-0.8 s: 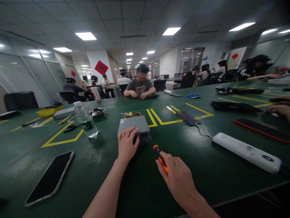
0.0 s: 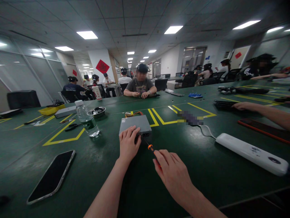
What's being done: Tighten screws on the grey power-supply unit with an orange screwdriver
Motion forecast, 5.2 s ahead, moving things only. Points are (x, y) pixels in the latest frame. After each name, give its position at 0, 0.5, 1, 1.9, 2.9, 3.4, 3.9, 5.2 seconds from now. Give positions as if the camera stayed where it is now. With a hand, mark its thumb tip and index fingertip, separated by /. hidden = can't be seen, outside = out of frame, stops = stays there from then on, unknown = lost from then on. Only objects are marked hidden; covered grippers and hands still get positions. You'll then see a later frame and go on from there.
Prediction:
orange and black screwdriver: (152, 151) (145, 153) (147, 154) (143, 156) (145, 155) (145, 155) stops
right hand: (159, 158)/(154, 153) (146, 169)/(139, 164) (149, 181)/(146, 168) (146, 185)/(139, 174) (147, 185)/(142, 170) (145, 186)/(143, 172) (145, 184)/(145, 171) (152, 184)/(147, 171)

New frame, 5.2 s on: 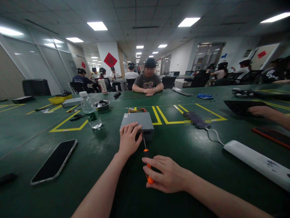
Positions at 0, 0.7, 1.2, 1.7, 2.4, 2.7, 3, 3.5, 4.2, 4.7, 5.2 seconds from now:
orange and black screwdriver: (147, 155) (148, 153) (155, 153) (161, 150) (161, 149) (159, 151) (159, 152) (156, 153) (157, 154) (160, 150) (161, 149)
right hand: (149, 184)/(144, 171) (151, 186)/(148, 165) (158, 183)/(153, 163) (164, 172)/(159, 160) (164, 172)/(159, 160) (163, 181)/(156, 162) (158, 183)/(158, 164) (157, 186)/(155, 163) (159, 183)/(154, 166) (159, 173)/(159, 166) (161, 162)/(160, 162)

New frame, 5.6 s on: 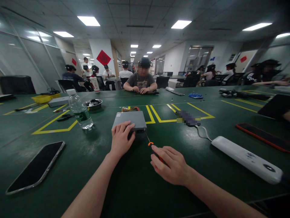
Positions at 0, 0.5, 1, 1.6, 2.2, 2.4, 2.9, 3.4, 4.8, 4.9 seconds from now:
orange and black screwdriver: (153, 147) (152, 148) (152, 147) (152, 147) (144, 148) (144, 148) (141, 151) (140, 151) stops
right hand: (154, 162)/(151, 159) (155, 163)/(151, 161) (155, 161)/(151, 159) (153, 157)/(150, 158) (146, 159)/(142, 161) (146, 158)/(143, 160) (143, 174)/(138, 164) (139, 173)/(137, 168) (138, 182)/(138, 168) (138, 181)/(138, 167)

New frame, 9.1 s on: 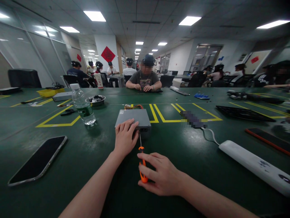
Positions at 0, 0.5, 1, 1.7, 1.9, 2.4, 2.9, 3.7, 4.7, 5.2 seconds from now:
right hand: (141, 184)/(139, 171) (141, 187)/(141, 168) (146, 179)/(145, 166) (143, 184)/(140, 168) (142, 185)/(138, 168) (142, 183)/(139, 168) (142, 181)/(141, 164) (140, 189)/(138, 166) (141, 185)/(136, 168) (142, 184)/(136, 169)

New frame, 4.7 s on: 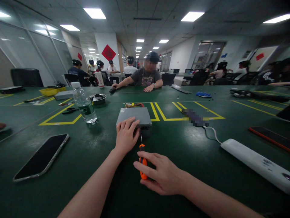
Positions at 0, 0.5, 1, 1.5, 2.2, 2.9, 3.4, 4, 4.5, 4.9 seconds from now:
orange and black screwdriver: (142, 151) (142, 150) (142, 151) (143, 150) (145, 150) (142, 149) (143, 150) (146, 150) (159, 149) (158, 147)
right hand: (142, 181)/(137, 165) (143, 180)/(137, 166) (142, 180)/(138, 167) (143, 182)/(138, 168) (144, 180)/(144, 166) (143, 180)/(138, 166) (143, 181)/(139, 165) (144, 174)/(147, 163) (159, 162)/(156, 160) (159, 160)/(155, 157)

